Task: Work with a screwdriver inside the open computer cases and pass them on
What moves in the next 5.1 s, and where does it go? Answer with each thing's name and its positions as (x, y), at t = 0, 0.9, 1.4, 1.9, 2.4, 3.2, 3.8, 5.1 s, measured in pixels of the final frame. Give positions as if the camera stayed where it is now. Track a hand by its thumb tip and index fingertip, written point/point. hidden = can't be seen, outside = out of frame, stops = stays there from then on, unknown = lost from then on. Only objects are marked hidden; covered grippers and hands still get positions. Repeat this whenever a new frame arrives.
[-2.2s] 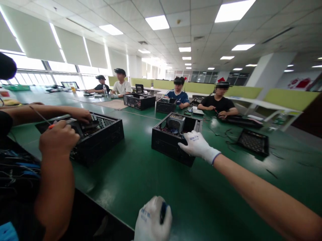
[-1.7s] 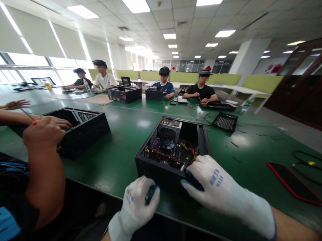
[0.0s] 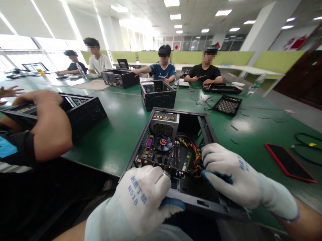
black computer case with dark motherboard: (176, 157) (175, 162) (175, 162) (174, 163) (178, 163) (180, 166) (175, 165) (173, 169)
black CPU cooler fan: (163, 143) (161, 146) (162, 146) (176, 143) (184, 136) hidden hidden hidden
left hand: (182, 203)/(163, 194) (188, 217)/(165, 203) (189, 215)/(166, 202) (190, 222)/(170, 207) (157, 168)/(151, 167) (167, 153)/(168, 144) (165, 155)/(167, 147) (163, 157)/(166, 150)
right hand: (206, 175)/(214, 184) (172, 162)/(173, 154) (169, 156)/(172, 152) (182, 151)/(184, 152) (182, 138)/(186, 138) (187, 129)/(188, 133) stops

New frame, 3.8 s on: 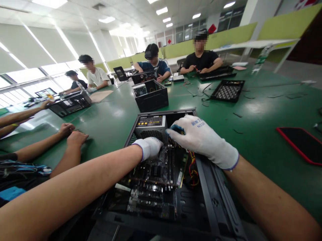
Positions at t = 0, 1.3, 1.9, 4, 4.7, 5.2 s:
black computer case with dark motherboard: (164, 171) (163, 174) (149, 173) (56, 136) stops
black computer case with green motherboard: (150, 96) (150, 96) (150, 96) (153, 104) (157, 131) (160, 151)
left hand: (158, 158)/(161, 150) (156, 161)/(160, 153) (166, 144)/(164, 142) unknown
right hand: (168, 131)/(174, 132) (168, 132)/(174, 132) (195, 140)/(207, 121) (143, 113)/(147, 106) (157, 149)/(168, 143) (161, 202)/(171, 190)

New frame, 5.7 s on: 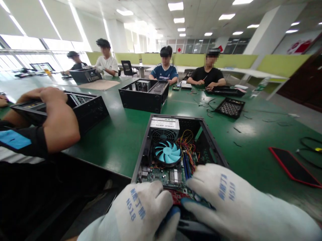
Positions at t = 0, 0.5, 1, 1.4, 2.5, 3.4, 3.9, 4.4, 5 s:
black computer case with green motherboard: (179, 167) (183, 175) (183, 173) (187, 175) (185, 173) (184, 173) (185, 173) (184, 173) (182, 174)
teal CPU cooler fan: (168, 153) (169, 153) (191, 137) (188, 138) (187, 136) stops
left hand: (174, 211)/(166, 210) (172, 210)/(167, 211) (172, 210)/(167, 210) (172, 208)/(165, 211) (176, 208)/(168, 213) (176, 209)/(165, 211) (175, 210)/(165, 212) (172, 200)/(167, 202) (159, 172)/(158, 173)
right hand: (185, 195)/(186, 183) (178, 167)/(178, 168) (190, 152)/(193, 152) (195, 152)/(196, 153) (189, 137)/(192, 134) (186, 139)/(192, 135) (184, 138)/(191, 134) (185, 138)/(192, 133) (185, 140)/(192, 137)

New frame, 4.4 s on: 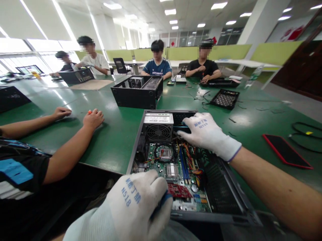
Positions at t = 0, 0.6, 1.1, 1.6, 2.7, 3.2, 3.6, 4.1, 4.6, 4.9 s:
left hand: (166, 192)/(161, 195) (155, 167)/(154, 168) (156, 179)/(157, 179) unknown
right hand: (179, 131)/(186, 126) (179, 134)/(186, 130) (179, 135)/(186, 131) stops

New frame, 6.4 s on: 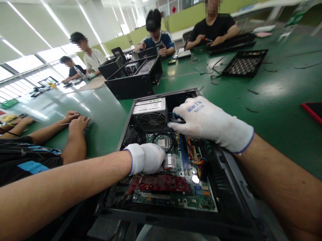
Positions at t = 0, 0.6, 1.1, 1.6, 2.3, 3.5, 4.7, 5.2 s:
black computer case with green motherboard: (171, 161) (170, 162) (172, 160) (172, 158) (172, 158) (152, 161) (36, 152) (64, 129)
left hand: (162, 169)/(157, 164) (161, 170)/(161, 155) (163, 144)/(161, 137) (165, 144)/(163, 140) (166, 144)/(164, 139) (169, 152)/(166, 138) (99, 176)/(102, 180) unknown
right hand: (169, 124)/(178, 118) (169, 124)/(178, 117) (169, 124)/(178, 118) (169, 124)/(178, 118) (168, 124)/(178, 118) (204, 127)/(207, 109) unknown

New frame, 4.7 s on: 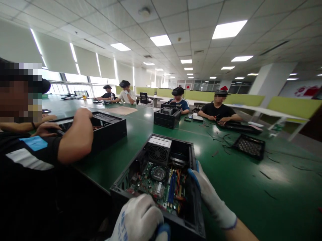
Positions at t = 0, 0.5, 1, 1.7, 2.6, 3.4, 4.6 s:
black computer case with green motherboard: (160, 181) (136, 157) (125, 147) (130, 148) stops

